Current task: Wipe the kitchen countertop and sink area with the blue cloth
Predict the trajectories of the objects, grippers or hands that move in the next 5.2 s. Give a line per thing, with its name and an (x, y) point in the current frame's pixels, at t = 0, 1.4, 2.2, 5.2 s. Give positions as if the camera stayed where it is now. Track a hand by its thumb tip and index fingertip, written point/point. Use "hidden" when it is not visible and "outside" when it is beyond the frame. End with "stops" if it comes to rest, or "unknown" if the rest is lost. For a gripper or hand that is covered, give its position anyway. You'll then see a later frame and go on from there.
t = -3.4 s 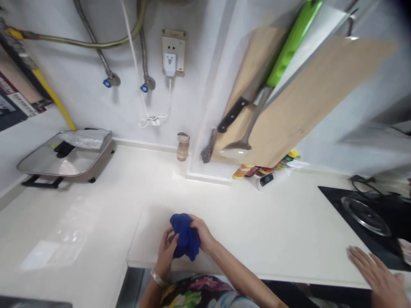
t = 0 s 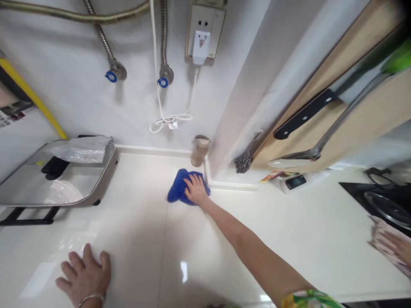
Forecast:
blue cloth: (186, 187) (138, 169) (125, 199) outside
right hand: (186, 189)/(184, 179) (133, 171)/(133, 163) (117, 207)/(115, 195) outside

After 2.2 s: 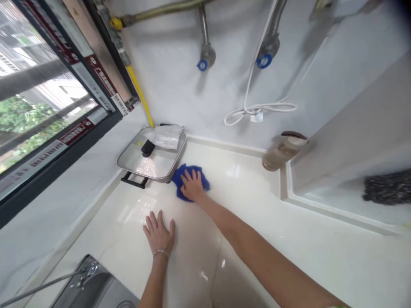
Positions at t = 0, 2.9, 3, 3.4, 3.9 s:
blue cloth: (189, 181) (108, 225) (101, 238) (123, 257) (156, 306)
right hand: (183, 186)/(182, 175) (104, 234)/(99, 221) (101, 246)/(93, 237) (122, 270)/(111, 259) outside/(153, 294)

